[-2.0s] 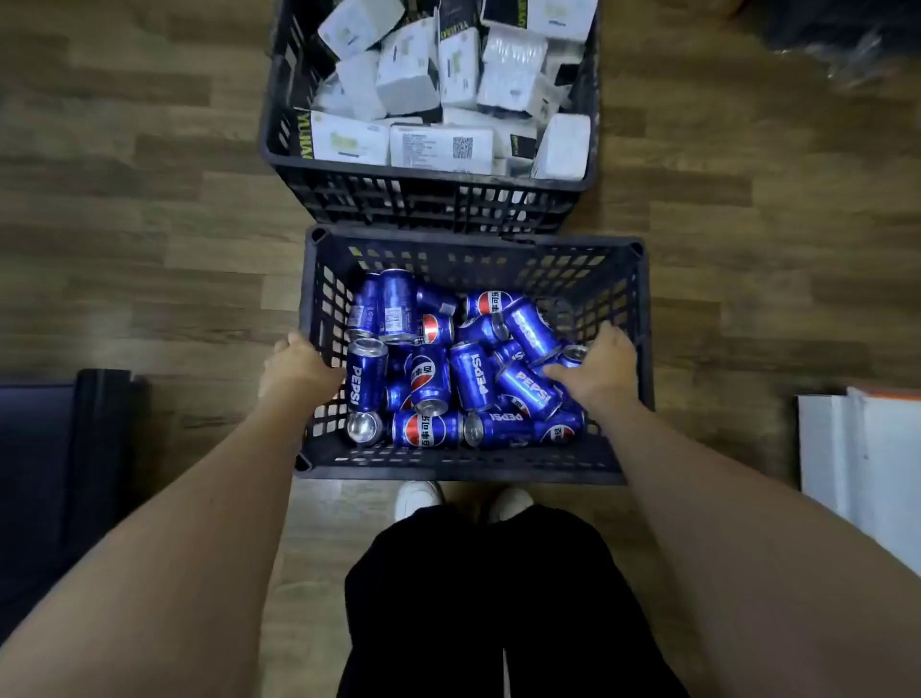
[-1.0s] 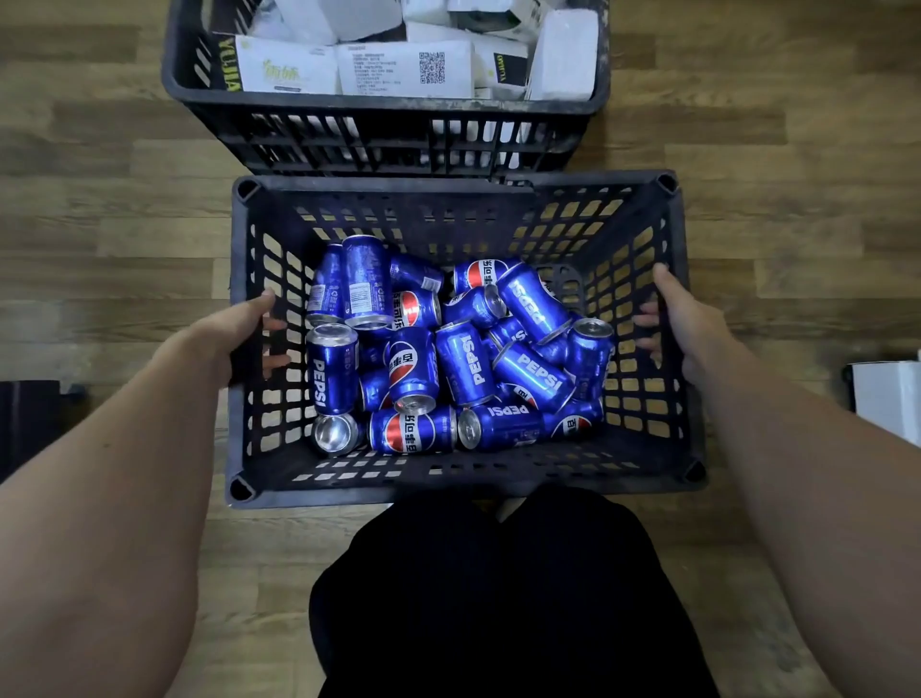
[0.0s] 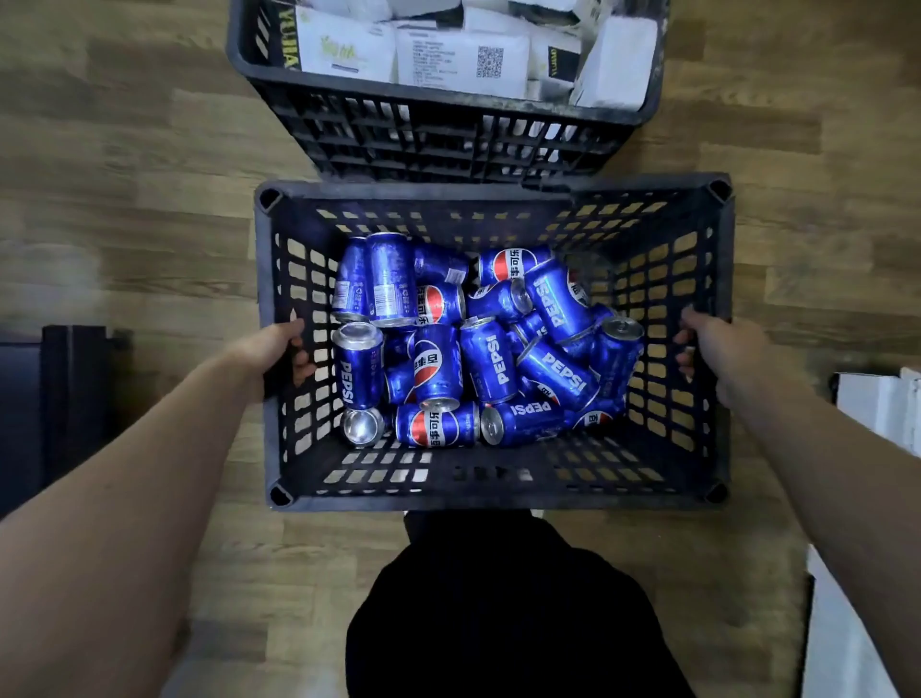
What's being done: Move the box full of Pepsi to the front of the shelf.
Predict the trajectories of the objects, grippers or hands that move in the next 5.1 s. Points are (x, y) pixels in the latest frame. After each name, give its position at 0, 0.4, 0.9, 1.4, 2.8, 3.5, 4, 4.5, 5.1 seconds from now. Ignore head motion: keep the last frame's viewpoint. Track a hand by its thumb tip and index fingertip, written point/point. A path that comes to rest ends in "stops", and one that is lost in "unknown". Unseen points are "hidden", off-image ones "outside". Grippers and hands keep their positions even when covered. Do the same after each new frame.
black plastic crate: (494, 345) (461, 407) hidden hidden hidden hidden hidden hidden hidden
blue Pepsi can: (391, 279) (268, 306) outside hidden hidden hidden hidden hidden hidden
blue Pepsi can: (489, 360) (455, 431) hidden hidden hidden hidden hidden hidden hidden
blue Pepsi can: (557, 374) (578, 449) hidden hidden hidden hidden hidden hidden hidden
left hand: (304, 324)/(296, 345) (127, 392)/(101, 433) unknown
right hand: (683, 308)/(676, 324) (790, 294)/(782, 325) unknown

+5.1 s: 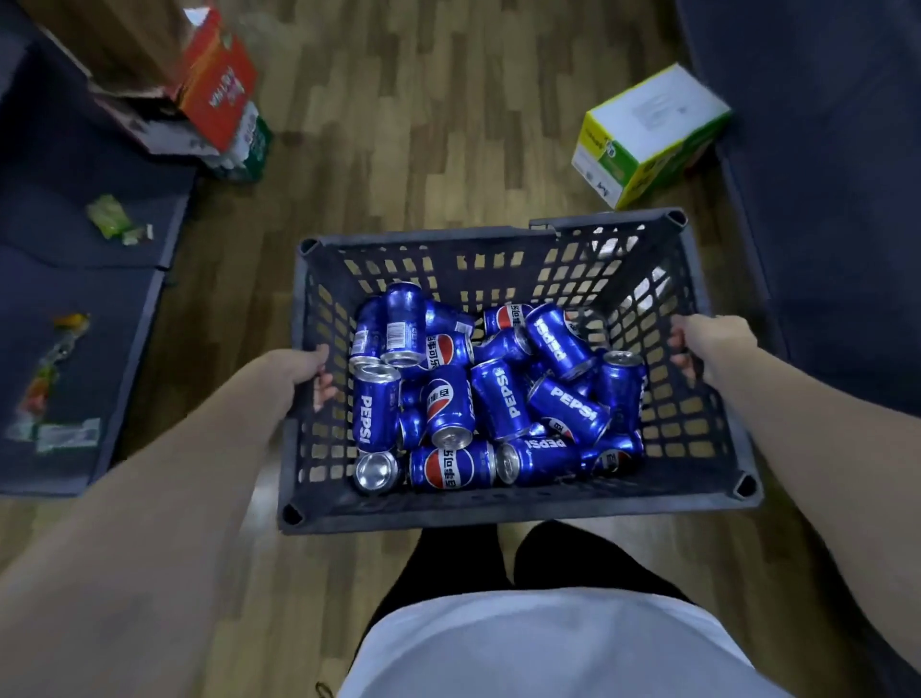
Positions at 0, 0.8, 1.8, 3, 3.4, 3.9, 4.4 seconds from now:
black plastic crate: (511, 371) (482, 91) outside outside outside outside outside
blue Pepsi can: (403, 324) (408, 31) outside outside outside outside outside
blue Pepsi can: (557, 341) (528, 67) outside outside outside outside outside
blue Pepsi can: (501, 399) (482, 109) outside outside outside outside outside
blue Pepsi can: (568, 410) (533, 110) outside outside outside outside outside
left hand: (334, 350)/(330, 372) (348, 45)/(348, 56) outside outside outside outside outside
right hand: (670, 320)/(668, 332) (612, 36)/(612, 43) outside outside outside outside outside

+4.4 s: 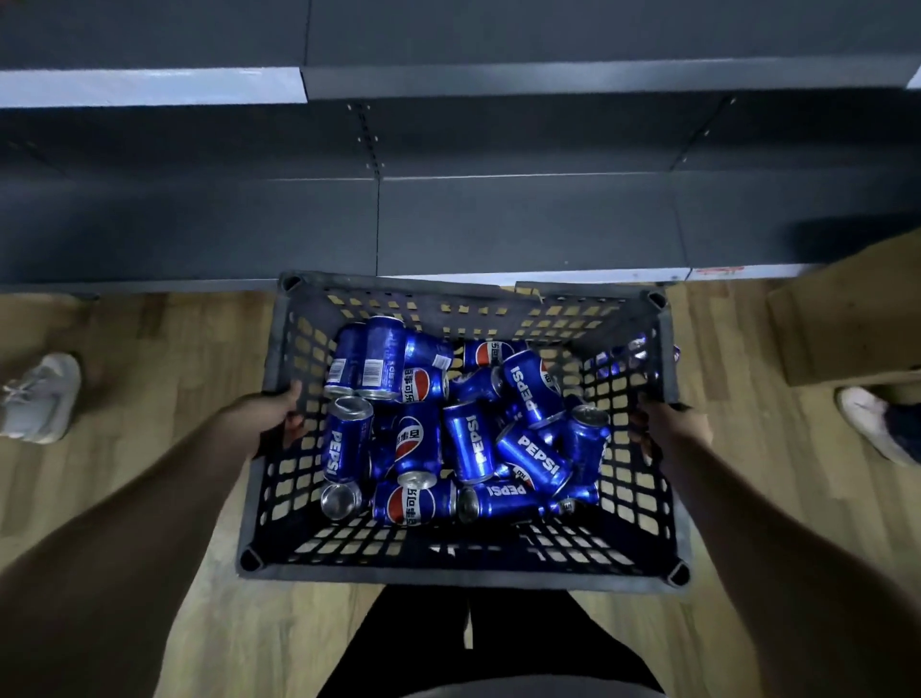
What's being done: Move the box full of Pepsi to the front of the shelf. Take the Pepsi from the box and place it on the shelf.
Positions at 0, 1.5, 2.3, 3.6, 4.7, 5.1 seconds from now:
black plastic crate: (468, 432) (469, 338) (469, 330) stops
blue Pepsi can: (383, 358) (420, 300) (420, 301) (418, 300) (423, 300) (429, 278)
blue Pepsi can: (532, 387) (505, 320) (499, 316) (495, 315) (496, 317) (505, 300)
blue Pepsi can: (471, 440) (469, 349) stops
blue Pepsi can: (534, 458) (508, 363) stops
left hand: (303, 380)/(304, 408) (374, 325)/(375, 336) (378, 320)/(380, 331) (436, 304)/(399, 294) (433, 308)/(404, 298) (445, 266)/(425, 270)
right hand: (636, 395)/(638, 409) (563, 321)/(560, 328) (550, 312)/(553, 324) (479, 324)/(517, 302) (482, 327)/(509, 323) (491, 302)/(515, 298)

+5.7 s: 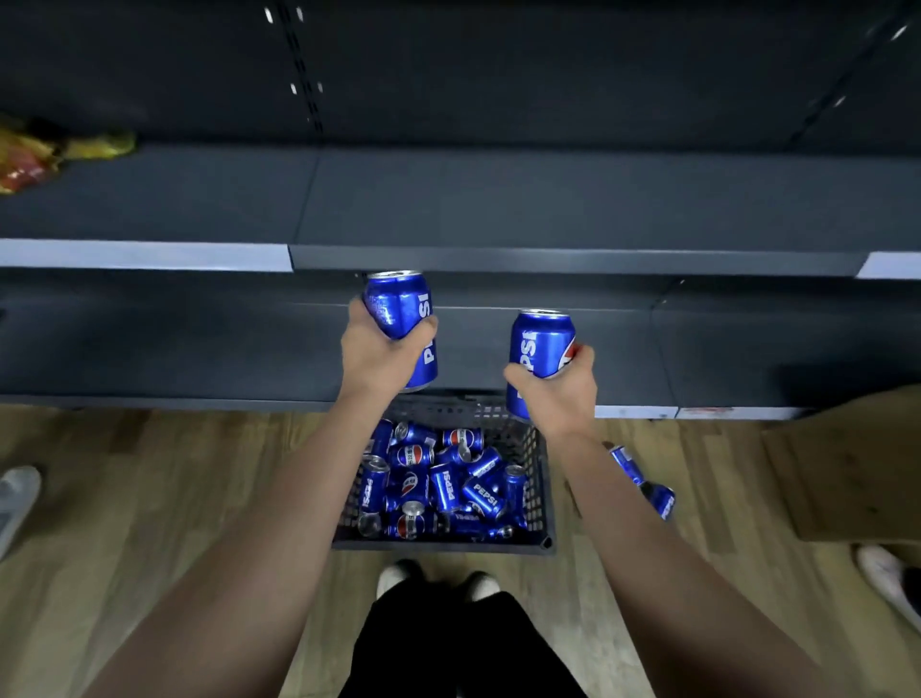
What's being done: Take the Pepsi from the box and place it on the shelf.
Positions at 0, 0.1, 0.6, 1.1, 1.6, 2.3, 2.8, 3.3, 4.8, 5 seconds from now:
blue Pepsi can: (403, 328) (404, 311) (392, 82) outside outside outside outside outside stops
blue Pepsi can: (540, 364) (550, 345) (594, 134) outside outside outside outside outside outside outside
left hand: (429, 316)/(391, 307) (435, 301)/(392, 284) (451, 74)/(379, 16) outside outside outside outside outside outside outside
right hand: (510, 368)/(550, 351) (518, 351)/(563, 329) (543, 142)/(600, 101) outside outside outside outside outside outside outside

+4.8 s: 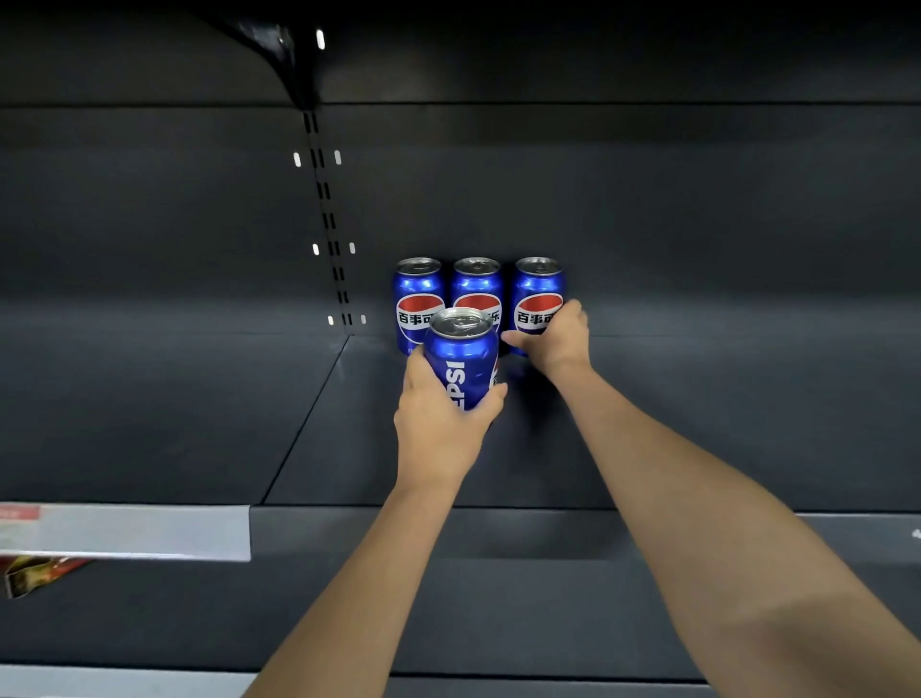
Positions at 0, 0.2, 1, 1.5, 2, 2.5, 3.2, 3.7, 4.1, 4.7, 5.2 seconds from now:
blue Pepsi can: (462, 367) (462, 368) (497, 381) (535, 385) (624, 318) (605, 310) (595, 311) (592, 305) (600, 309) (624, 418) (624, 418)
left hand: (504, 384)/(441, 349) (504, 386)/(442, 348) (544, 408)/(508, 344) (553, 412)/(505, 330) (490, 396)/(470, 356) (481, 379)/(462, 366) (463, 388)/(460, 395) (465, 375)/(456, 373) (483, 397)/(473, 390) (598, 695)/(583, 694) outside
right hand: (505, 333)/(553, 309) (503, 336)/(553, 311) (517, 433)/(545, 332) (510, 427)/(536, 360) (578, 336)/(642, 304) (567, 322)/(623, 300) (570, 342)/(604, 315) (567, 337)/(598, 310) (567, 340)/(632, 303) (648, 635)/(687, 606) outside

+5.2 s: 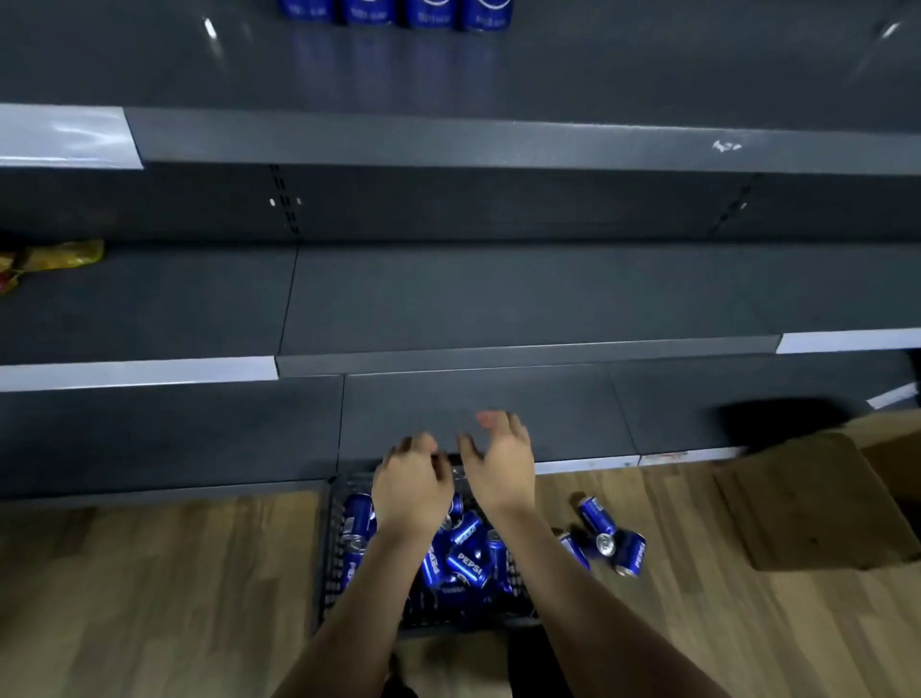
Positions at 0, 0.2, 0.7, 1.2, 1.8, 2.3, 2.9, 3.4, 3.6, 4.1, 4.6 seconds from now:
blue Pepsi can: (430, 567) (430, 567) (430, 567) (430, 567) (426, 554) (428, 555) (414, 515) (429, 432) (442, 392) (534, 256) (599, 23)
blue Pepsi can: (466, 568) (466, 568) (466, 568) (466, 568) (462, 562) (461, 565) (459, 525) (489, 442) (514, 399) (625, 264) (710, 39)
left hand: (438, 445)/(433, 447) (448, 477)/(444, 482) (424, 528)/(409, 528) (418, 553)/(409, 547) (440, 553)/(416, 563) (443, 550)/(418, 560) (435, 506)/(404, 516) (448, 429)/(418, 419) (467, 391)/(429, 374) (572, 264)/(509, 212) (637, 35)/outside
right hand: (463, 430)/(477, 414) (480, 470)/(482, 446) (467, 543)/(472, 499) (469, 569)/(470, 538) (456, 587)/(467, 555) (458, 578)/(469, 552) (450, 547)/(472, 518) (461, 465)/(496, 438) (484, 418)/(520, 391) (571, 273)/(636, 235) (648, 66)/(717, 11)

